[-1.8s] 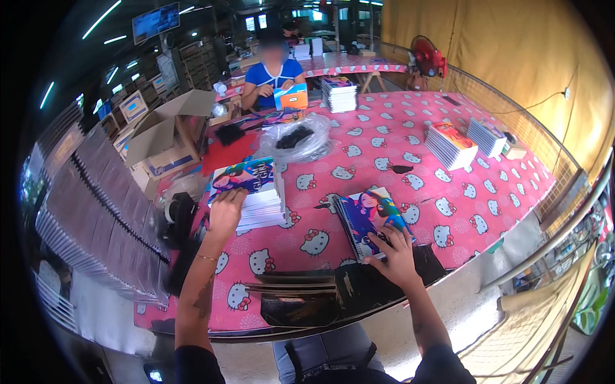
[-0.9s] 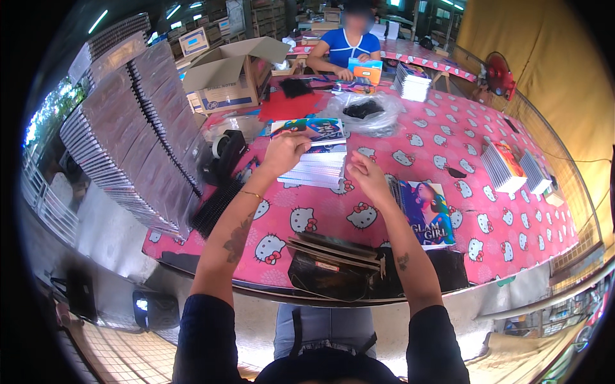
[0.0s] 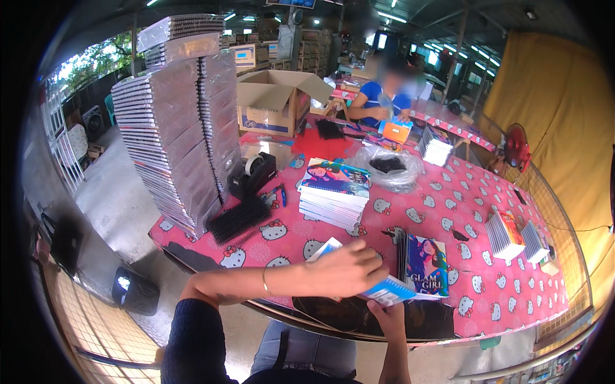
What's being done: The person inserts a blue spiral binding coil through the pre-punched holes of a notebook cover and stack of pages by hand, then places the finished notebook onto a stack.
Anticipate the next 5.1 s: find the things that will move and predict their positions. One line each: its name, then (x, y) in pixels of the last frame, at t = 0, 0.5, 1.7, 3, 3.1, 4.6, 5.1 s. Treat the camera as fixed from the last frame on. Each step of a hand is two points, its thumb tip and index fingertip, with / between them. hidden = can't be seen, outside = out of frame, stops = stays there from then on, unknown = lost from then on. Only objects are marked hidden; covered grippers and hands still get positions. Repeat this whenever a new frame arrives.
Glam Girl notebook: (377, 282) (359, 287) (355, 281) (371, 285) (371, 287) (359, 282) (346, 281)
thin spiral binding coil: hidden hidden hidden (271, 277) (270, 278) (294, 251) (302, 264)
left hand: (360, 287)/(377, 270) (302, 258)/(301, 248) (272, 227)/(268, 222) (310, 272)/(307, 262) (310, 270)/(308, 261) (329, 296)/(315, 260) (325, 302)/(322, 268)
right hand: (367, 304)/(373, 292) (370, 302)/(386, 287) (322, 270)/(324, 265) (319, 270)/(322, 267) (319, 271)/(323, 268) (330, 275)/(329, 270) (351, 285)/(346, 274)

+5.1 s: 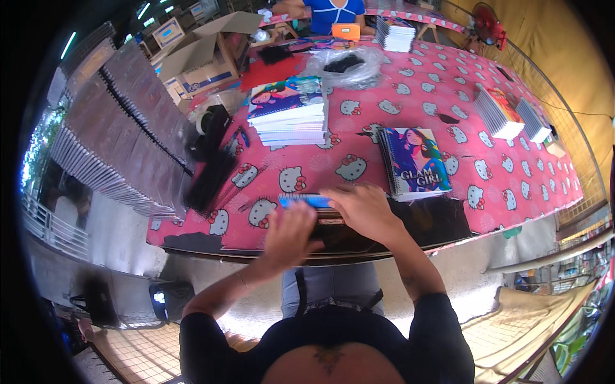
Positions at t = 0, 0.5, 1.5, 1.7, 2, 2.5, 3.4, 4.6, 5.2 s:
Glam Girl notebook: (325, 202) (322, 202) (311, 203) (308, 205) (310, 203) (309, 203) (309, 203) (419, 159) (419, 159)
Glam Girl notebook: (286, 97) (286, 97) (286, 97) (286, 97) (286, 97) (286, 97) (286, 97) (347, 153) (333, 205)
thin spiral binding coil: (277, 200) (283, 198) (283, 200) (284, 199) (292, 196) (298, 197) (303, 199) hidden hidden
left hand: (316, 231)/(298, 196) (328, 240)/(323, 204) (336, 228)/(335, 189) (342, 232)/(341, 193) (348, 225)/(341, 184) (346, 219)/(341, 191) (352, 208)/(350, 200) (305, 147)/(317, 127) (309, 207)/(311, 183)
right hand: (331, 205)/(322, 194) (335, 205)/(327, 189) (346, 208)/(348, 193) (346, 212)/(344, 204) (343, 212)/(343, 206) (344, 213)/(344, 202) (363, 204)/(360, 198) (381, 189)/(392, 160) (358, 212)/(367, 184)

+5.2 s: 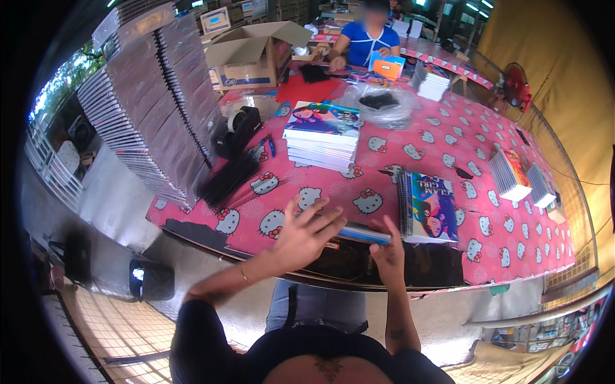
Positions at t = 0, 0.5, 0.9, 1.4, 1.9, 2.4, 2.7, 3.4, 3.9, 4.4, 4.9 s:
Glam Girl notebook: (348, 232) (342, 227) (351, 226) (352, 226) (353, 226) (354, 225) (352, 227) (349, 230) (341, 229) (340, 226) (336, 225)
thin spiral binding coil: hidden (251, 192) (263, 232) (269, 214) (283, 215) (296, 213) (298, 213) (309, 215) (315, 218) (317, 215) (325, 215)
left hand: (329, 229)/(338, 208) (281, 183)/(280, 173) (295, 224)/(295, 216) (303, 220)/(301, 209) (324, 238)/(306, 200) (328, 231)/(312, 194) (333, 243)/(318, 204) (342, 239)/(334, 200) (348, 277)/(349, 245) (353, 264)/(354, 231) (368, 267)/(368, 227)
right hand: (370, 244)/(382, 220) (361, 234)/(382, 206) (309, 219)/(313, 214) (317, 221)/(320, 217) (324, 221)/(323, 213) (338, 223)/(337, 215) (340, 227)/(340, 219) (353, 235)/(352, 207) (358, 236)/(363, 225) (362, 242)/(367, 227) (363, 243)/(360, 232)

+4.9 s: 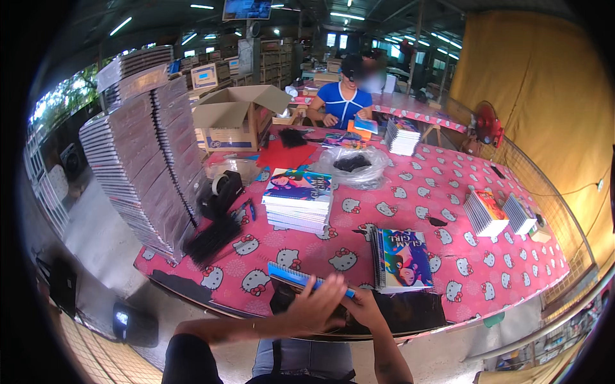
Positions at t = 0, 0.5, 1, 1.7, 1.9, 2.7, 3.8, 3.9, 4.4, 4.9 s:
Glam Girl notebook: (311, 282) (306, 283) (305, 283) (403, 258) stops
Glam Girl notebook: (299, 185) (299, 185) (299, 185) (298, 182) (350, 264) (340, 282) (330, 286) stops
left hand: (344, 319)/(340, 283) (341, 294)/(339, 281) (338, 294)/(339, 285) (297, 197)/(302, 189) (331, 249)/(346, 238) (325, 290)/(342, 271) (283, 268)/(284, 258) (281, 277)/(282, 267) (283, 275)/(279, 271) (301, 287)/(288, 260)
right hand: (338, 297)/(334, 288) (350, 296)/(351, 287) (346, 290)/(351, 286) (385, 283)/(404, 252) (358, 294)/(369, 277) (351, 307)/(360, 287) (297, 280)/(298, 273) (296, 278)/(297, 272) (294, 279)/(297, 275) (305, 281)/(304, 275)

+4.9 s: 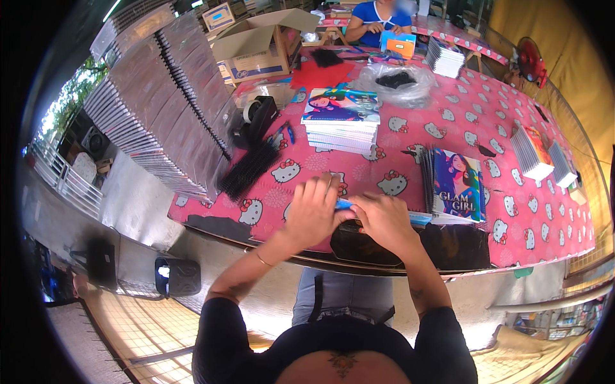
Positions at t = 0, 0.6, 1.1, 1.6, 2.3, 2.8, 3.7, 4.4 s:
Glam Girl notebook: (382, 212) (385, 213) (377, 213) (377, 214) (371, 214) (360, 219) (354, 214) (349, 213)
thin spiral binding coil: (307, 200) (312, 200) (321, 203) (325, 202) (320, 203) (314, 208) (324, 202) (341, 204)
left hand: (350, 215)/(335, 184) (350, 210)/(339, 185) (353, 218)/(335, 180) (359, 239)/(358, 201) (364, 236)/(368, 195) (366, 232)/(352, 216) (379, 231)/(368, 187) (384, 252)/(376, 211)
right hand: (355, 208)/(354, 201) (352, 209)/(353, 203) (380, 216)/(376, 204) (373, 219)/(369, 198) (384, 217)/(397, 198) (384, 223)/(387, 215) (380, 223)/(382, 210) (380, 225)/(380, 216)

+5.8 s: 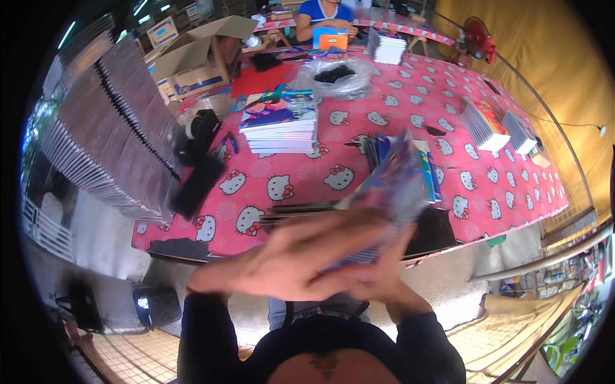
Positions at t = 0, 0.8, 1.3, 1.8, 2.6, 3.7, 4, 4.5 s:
Glam Girl notebook: (382, 197) (407, 163) stops
Glam Girl notebook: (279, 108) (331, 197) (309, 213) (310, 210) (313, 206) (316, 206) (312, 205) (307, 206)
thin spiral binding coil: hidden hidden hidden (205, 182) (232, 220) (246, 211) (251, 208) (250, 206)
left hand: (347, 218)/(355, 199) (319, 192)/(333, 172) (258, 213)/(245, 196) (217, 187)/(211, 184) (253, 212)/(253, 199) (291, 226)/(266, 192) (294, 230)/(269, 196) (293, 224)/(276, 186)
right hand: (366, 226)/(384, 196) (358, 209)/(360, 194) (332, 225)/(342, 190) (384, 229)/(370, 185) (275, 209)/(274, 194) (282, 207)/(277, 199) (296, 209)/(290, 199) (309, 208)/(302, 200)

